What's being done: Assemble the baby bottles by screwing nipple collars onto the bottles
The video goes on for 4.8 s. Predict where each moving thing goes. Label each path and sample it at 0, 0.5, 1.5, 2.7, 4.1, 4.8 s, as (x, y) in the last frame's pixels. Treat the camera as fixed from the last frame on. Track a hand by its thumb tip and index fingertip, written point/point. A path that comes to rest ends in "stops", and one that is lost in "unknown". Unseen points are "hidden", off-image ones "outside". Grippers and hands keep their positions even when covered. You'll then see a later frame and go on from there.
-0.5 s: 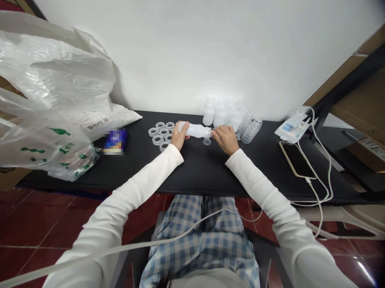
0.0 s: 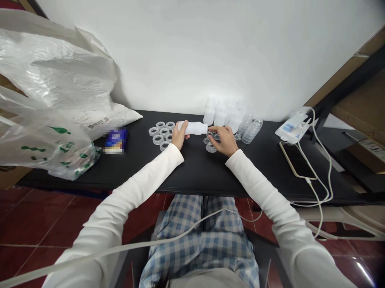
translucent white baby bottle: (192, 128) (192, 128) (204, 136) (201, 132) (198, 133) (196, 131)
clear silicone nipple: (211, 147) (214, 142) (221, 130) (218, 129) (215, 132) (213, 132)
left hand: (187, 117)/(186, 126) (187, 117)/(186, 126) (200, 126)/(208, 130) (194, 123)/(198, 125) (190, 124)/(195, 133) (189, 120)/(189, 129)
right hand: (209, 135)/(208, 129) (205, 140)/(214, 147) (228, 121)/(225, 127) (214, 128)/(215, 125) (210, 137)/(215, 132) (207, 140)/(209, 128)

